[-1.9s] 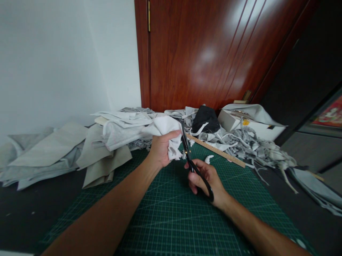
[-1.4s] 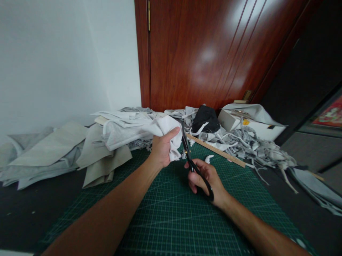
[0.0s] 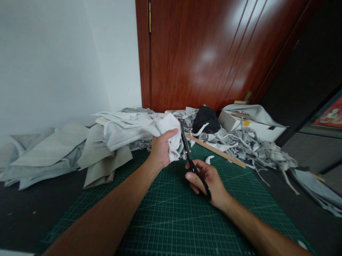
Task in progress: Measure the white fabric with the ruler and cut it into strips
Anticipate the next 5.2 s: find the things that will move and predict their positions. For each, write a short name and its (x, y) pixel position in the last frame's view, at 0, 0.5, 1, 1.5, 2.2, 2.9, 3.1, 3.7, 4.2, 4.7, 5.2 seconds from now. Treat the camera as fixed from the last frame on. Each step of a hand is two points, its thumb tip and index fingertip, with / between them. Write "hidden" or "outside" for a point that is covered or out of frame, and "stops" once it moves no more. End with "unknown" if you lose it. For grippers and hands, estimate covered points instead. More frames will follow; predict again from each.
white fabric with cut strips: (168, 131) (166, 128) (165, 128) (165, 129) (165, 130) (166, 128) (166, 129) (167, 130) (167, 131) (167, 130) (161, 127)
left hand: (181, 129)/(176, 121) (178, 124)/(169, 119) (176, 124)/(170, 122) (179, 126)/(174, 124) (180, 127)/(176, 124) (179, 125)/(170, 120) (180, 126)/(171, 121) (181, 128)/(176, 125) (181, 128)/(177, 127) (180, 127)/(176, 125) (171, 124)/(167, 127)
right hand: (183, 175)/(186, 171) (181, 179)/(186, 171) (183, 181)/(186, 172) (185, 176)/(186, 172) (186, 174)/(188, 171) (181, 180)/(186, 173) (184, 180)/(187, 173) (189, 175)/(188, 171) (188, 175)/(188, 171) (186, 174)/(188, 171) (191, 176)/(185, 174)

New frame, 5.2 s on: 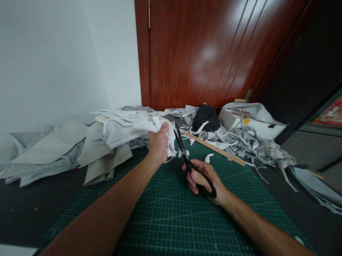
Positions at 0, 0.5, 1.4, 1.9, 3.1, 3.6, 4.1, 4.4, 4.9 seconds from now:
white fabric with cut strips: (160, 125) (166, 127) (167, 128) (167, 129) (166, 128) (167, 127) (167, 134) (164, 134) (164, 134)
left hand: (171, 121)/(166, 125) (178, 126)/(176, 127) (179, 128)/(178, 129) (179, 128)/(178, 128) (179, 126)/(177, 125) (182, 127)/(176, 124) (174, 123)/(170, 129) (169, 124)/(164, 131) (170, 124)/(165, 129)
right hand: (190, 173)/(185, 172) (190, 169)/(186, 170) (191, 169)/(187, 168) (189, 170)/(188, 168) (182, 174)/(188, 169) (186, 169)/(188, 168) (189, 163)/(194, 174) (190, 163)/(195, 174) (197, 161)/(185, 177)

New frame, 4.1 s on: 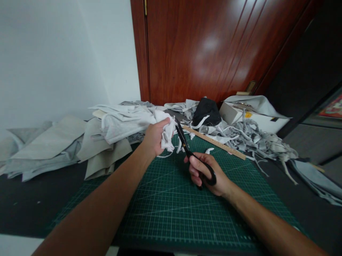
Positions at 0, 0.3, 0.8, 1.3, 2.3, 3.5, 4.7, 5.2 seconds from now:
black scissors: (189, 153) (189, 152) (186, 156) (188, 155) (193, 149) (193, 149) (199, 146) (200, 154)
white fabric with cut strips: (166, 128) (163, 129) (163, 128) (162, 128) (170, 127) (170, 125) (172, 125) (164, 119)
left hand: (173, 117)/(169, 123) (168, 118)/(163, 125) (169, 118)/(164, 124) (167, 119)/(165, 123) (186, 129)/(179, 125) (187, 129)/(180, 125) (185, 129)/(178, 125) (173, 120)/(171, 117)
right hand: (188, 157)/(194, 168) (190, 157)/(194, 168) (196, 155)/(184, 171) (203, 152)/(187, 169) (198, 154)/(190, 160) (192, 157)/(192, 161) (189, 161)/(194, 155) (205, 170)/(204, 154)

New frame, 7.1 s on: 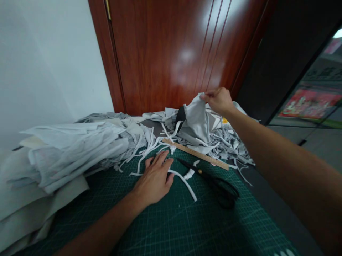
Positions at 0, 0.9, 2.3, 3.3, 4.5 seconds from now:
black scissors: (209, 179) (209, 179) (209, 179) (209, 179) (204, 172)
light gray fabric rectangle: (197, 119) (206, 164) outside (187, 235) (199, 250)
left hand: (171, 174)/(174, 161) (214, 116)/(211, 102) (213, 247)/(202, 254) outside/(192, 209) (172, 254)/(186, 236)
right hand: (200, 97)/(203, 102) (226, 115)/(223, 110) unknown

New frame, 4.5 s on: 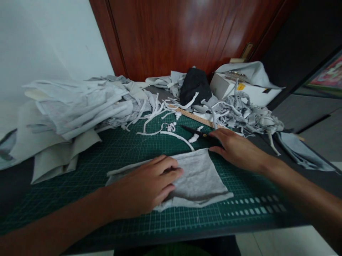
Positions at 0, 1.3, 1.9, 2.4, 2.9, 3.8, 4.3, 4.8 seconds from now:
black scissors: (206, 136) (160, 180) (141, 151) (138, 159) stops
wooden ruler: (192, 117) (192, 117) (192, 117) (192, 117) (192, 117) (197, 116) (200, 99) (253, 12)
left hand: (171, 188)/(184, 178) (162, 200)/(170, 159) (163, 181)/(178, 167) (167, 188)/(157, 197) (174, 172)/(181, 165) (190, 201)/(192, 157) (192, 200)/(194, 163) (188, 195)/(195, 182)
right hand: (211, 147)/(206, 137) (155, 167)/(164, 155) (155, 179)/(144, 174) (176, 189)/(175, 164) (167, 203)/(174, 154) (209, 124)/(209, 125) (208, 108)/(208, 110) (245, 59)/(233, 64)

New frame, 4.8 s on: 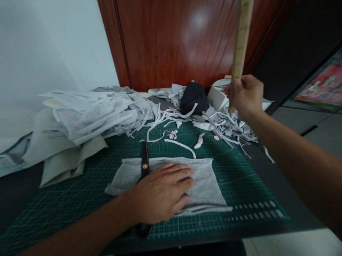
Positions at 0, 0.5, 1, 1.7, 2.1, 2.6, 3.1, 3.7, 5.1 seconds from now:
black scissors: (145, 169) (145, 169) (145, 169) (141, 158) (152, 153) (140, 155) (138, 152) (139, 149) (146, 188)
light gray fabric rectangle: (195, 185) (195, 185) (195, 185) (174, 185) (185, 176) (177, 176) (176, 176) (178, 176) (180, 180)
wooden ruler: (240, 46) (192, 173) (178, 183) (164, 188) (174, 181) (164, 181) (163, 180) (163, 178) (169, 188)
left hand: (191, 200)/(197, 187) (174, 181)/(177, 186) (175, 191)/(182, 167) (168, 196)/(172, 178) (177, 185)/(184, 173) (167, 187)/(173, 168) (165, 189)/(171, 169) (167, 176)/(173, 163) (152, 195)/(160, 192)
right hand: (236, 79)/(227, 82) (183, 161)/(186, 176) (173, 170)/(175, 186) (171, 199)/(171, 163) (186, 186)/(184, 156) (185, 188)/(184, 157) (187, 188)/(178, 164) (184, 212)/(176, 162) (184, 210)/(175, 162)

